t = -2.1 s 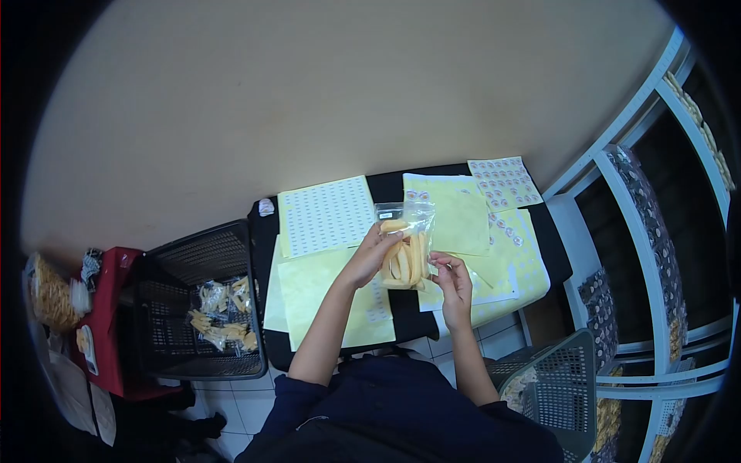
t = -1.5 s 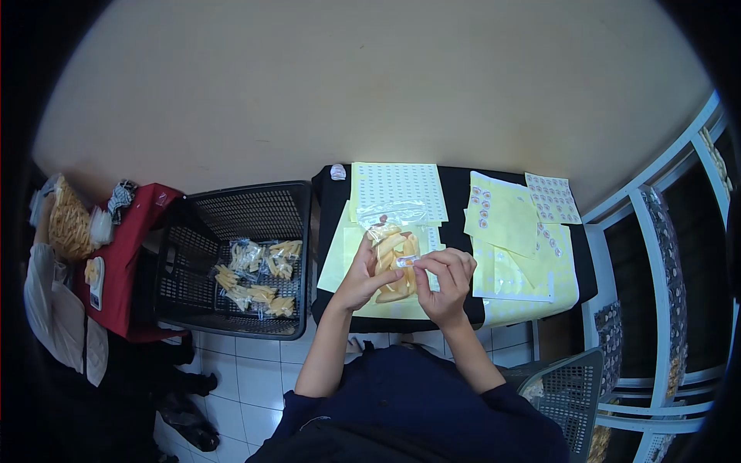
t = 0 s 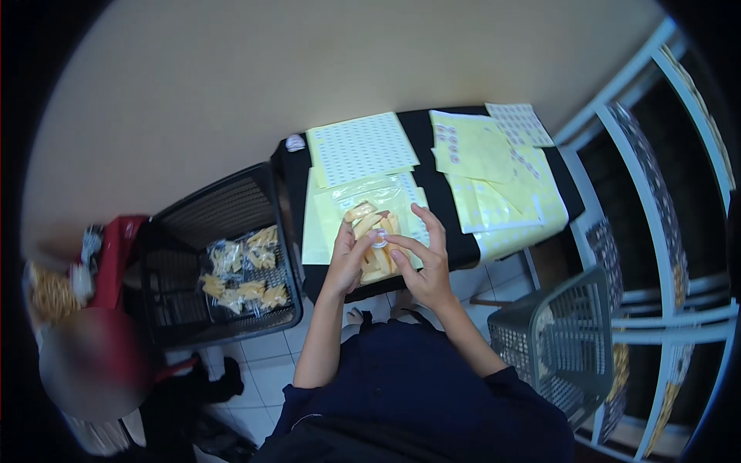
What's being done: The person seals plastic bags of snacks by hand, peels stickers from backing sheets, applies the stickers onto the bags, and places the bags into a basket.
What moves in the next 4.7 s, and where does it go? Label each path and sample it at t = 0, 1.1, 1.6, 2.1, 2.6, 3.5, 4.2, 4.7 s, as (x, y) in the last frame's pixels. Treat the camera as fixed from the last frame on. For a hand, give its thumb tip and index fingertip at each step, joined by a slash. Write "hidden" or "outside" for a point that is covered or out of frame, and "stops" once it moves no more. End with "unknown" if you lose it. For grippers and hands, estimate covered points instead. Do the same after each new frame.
clear bag of yellow snack sticks: (370, 231) (580, 327) (580, 339) (564, 369) (597, 355) hidden hidden hidden
round printed sticker: (379, 238) (557, 327) (562, 340) hidden hidden hidden hidden hidden
left hand: (374, 231)/(368, 208) (554, 333)/(557, 303) (570, 334)/(566, 309) (540, 341)/(553, 305) (528, 342)/(527, 306) (239, 342)/(226, 340) (233, 301)/(222, 307) (240, 300)/(237, 306)
right hand: (394, 253)/(390, 238) (560, 330)/(567, 317) (559, 343)/(575, 333) (558, 370)/(553, 373) (546, 331)/(550, 331) (246, 282)/(245, 273) (229, 257)/(231, 237) (224, 257)/(230, 252)

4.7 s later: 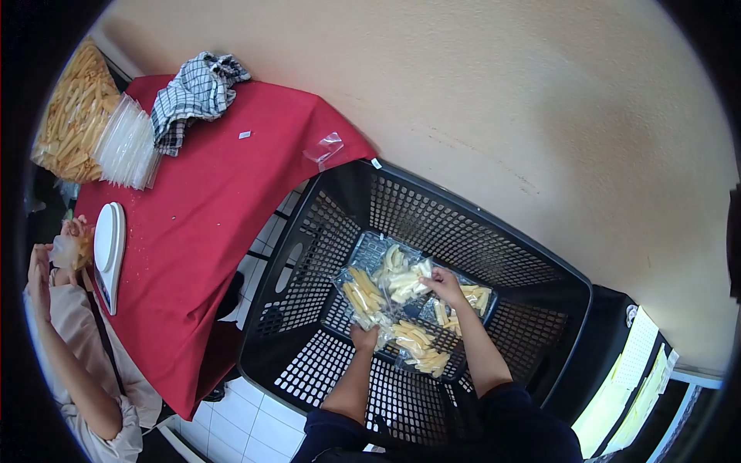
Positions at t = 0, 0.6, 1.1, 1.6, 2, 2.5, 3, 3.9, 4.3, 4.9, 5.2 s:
clear bag of pale snack sticks: (375, 323) (357, 324) (360, 362) (331, 392) (337, 422) (348, 443) (344, 435) outside outside (616, 428) (630, 450)
clear bag of pale snack sticks: (395, 265) (403, 270) (371, 310) (355, 334) (360, 365) (360, 388) (357, 378) (527, 444) (605, 439) (620, 386) (620, 386)
clear bag of pale snack sticks: (410, 282) (417, 265) (397, 310) (387, 362) (393, 394) (392, 411) (386, 402) (539, 448) (594, 453) (632, 398) (633, 394)
left hand: (379, 327)/(364, 323) (356, 317)/(339, 326) (361, 335)/(356, 307) (323, 354)/(344, 335) (324, 389)/(348, 368) (335, 417)/(352, 388) (321, 403)/(347, 386) outside/(509, 453) (596, 462)/(596, 449) (626, 418)/(622, 409) (636, 432)/(636, 427)
right hand: (415, 283)/(421, 277) (416, 268)/(430, 268) (392, 322)/(395, 298) (374, 206)/(379, 196) (380, 170)/(384, 159) (390, 174)/(390, 162) (379, 169)/(382, 166) outside outside/(604, 462) (649, 413)/(655, 406) (648, 438)/(651, 435)

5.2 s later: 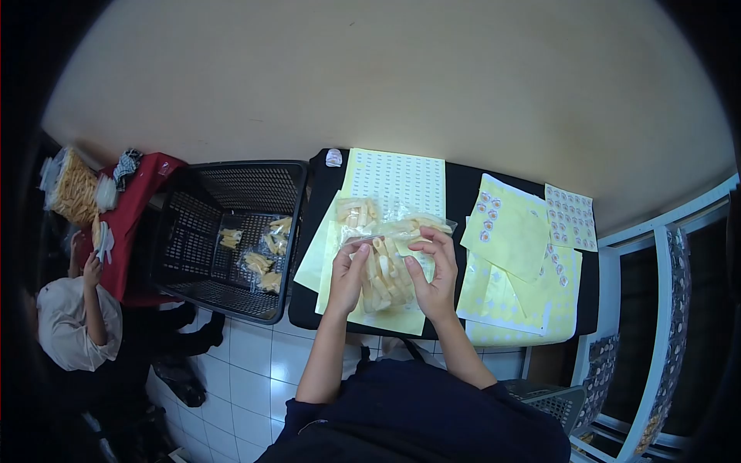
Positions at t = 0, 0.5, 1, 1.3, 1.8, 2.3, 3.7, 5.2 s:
clear bag of pale snack sticks: (381, 275) (363, 284) (329, 289) (322, 291) (342, 296) (360, 299) (371, 298) (368, 320)
left hand: (365, 245)/(374, 242) (359, 260)/(345, 243) (332, 272)/(303, 227) (318, 274)/(289, 235) (334, 277)/(300, 228) (358, 278)/(326, 218) (361, 276)/(346, 212) (376, 294)/(373, 233)
right hand: (415, 253)/(416, 246) (387, 285)/(387, 265) (347, 305)/(345, 281) (341, 313)/(343, 283) (352, 325)/(360, 293) (365, 330)/(380, 297) (379, 318)/(388, 288) (371, 345)/(380, 309)

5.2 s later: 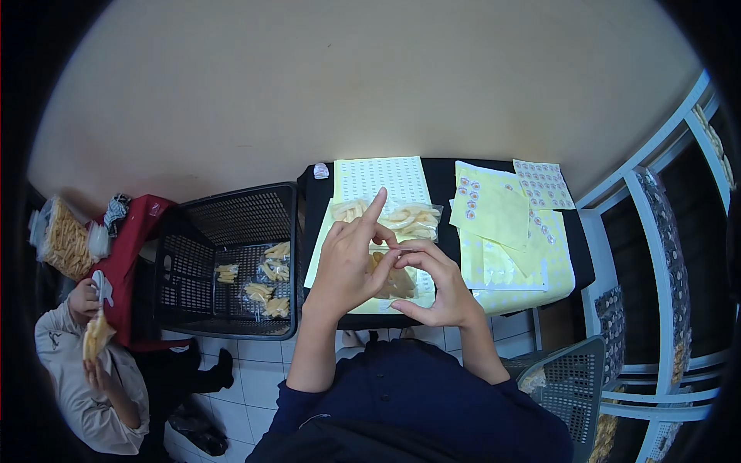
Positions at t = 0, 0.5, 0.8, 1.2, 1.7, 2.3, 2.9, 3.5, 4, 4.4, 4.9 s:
clear bag of pale snack sticks: (391, 275) (376, 265) (363, 254) (372, 245) (390, 245) (380, 289) (390, 278) (386, 280) (384, 290) (381, 296) (376, 298)
small white label: hidden hidden hidden (358, 272) (354, 256) hidden hidden (390, 232) (388, 244) (377, 251) (379, 261)
left hand: (393, 252)/(385, 192) (367, 264)/(330, 206) (370, 270)/(354, 237) (383, 272)/(351, 240) (383, 264)/(373, 223) (384, 299)/(385, 248) (394, 293)/(394, 238) unknown
right hand: (398, 304)/(399, 265) (402, 279)/(404, 247) (394, 246)/(398, 237) (361, 278)/(364, 286) (375, 267)/(370, 263) (408, 255)/(392, 242) (412, 243)/(396, 229) (411, 244)/(402, 233) (414, 254)/(397, 245) (402, 264)/(383, 250) (388, 269)/(379, 255)

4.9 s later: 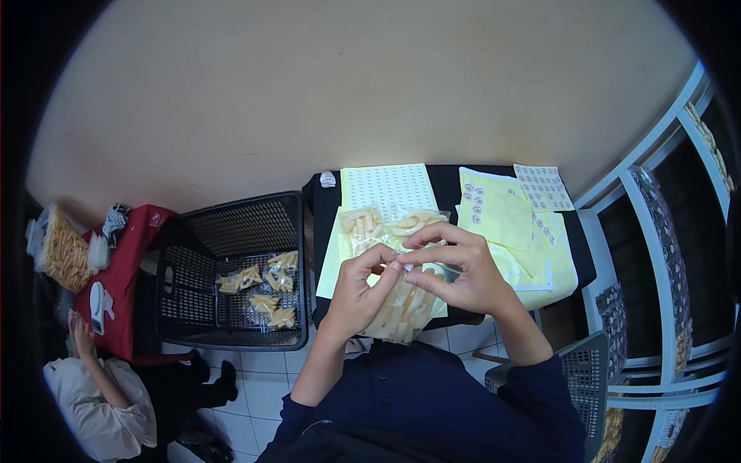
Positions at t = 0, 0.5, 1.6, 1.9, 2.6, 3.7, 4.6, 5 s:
clear bag of pale snack sticks: (405, 302) (419, 295) (443, 289) (461, 278) (466, 244) (475, 244) (428, 239) (406, 249)
small white label: (406, 266) (415, 257) hidden hidden hidden hidden (406, 204) (383, 211)
round printed sticker: (469, 188) (469, 188) (469, 188) (469, 188) (470, 188) (501, 182) (452, 234) (411, 253)
left hand: (399, 265)/(405, 268) (404, 254)/(411, 264) (437, 256)/(436, 265) (468, 251)/(463, 257) (482, 220)/(468, 191) (487, 217)/(477, 190) (426, 250)/(412, 220) (398, 263)/(390, 228)
right hand: (417, 273)/(408, 260) (427, 259)/(433, 205) (447, 259)/(451, 232) (494, 221)/(491, 212) (480, 187)/(475, 184) (505, 184)/(502, 184) (463, 234)/(464, 227) (423, 252)/(424, 250)

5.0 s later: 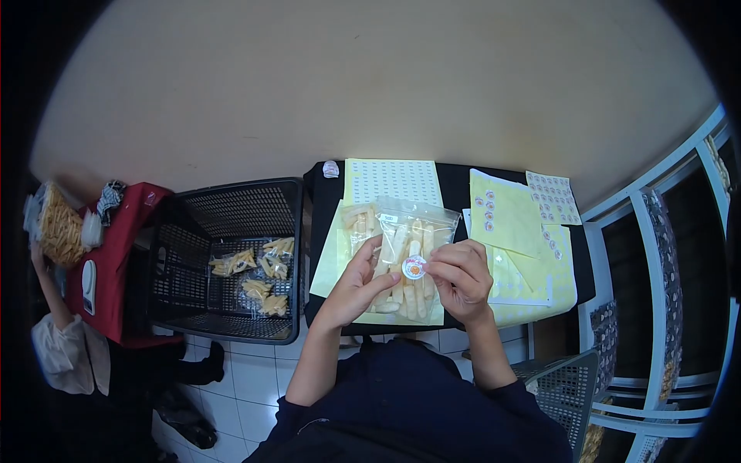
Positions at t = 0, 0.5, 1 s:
right hand: (428, 268)/(429, 267) (432, 282)/(422, 275) (438, 284)/(429, 281)

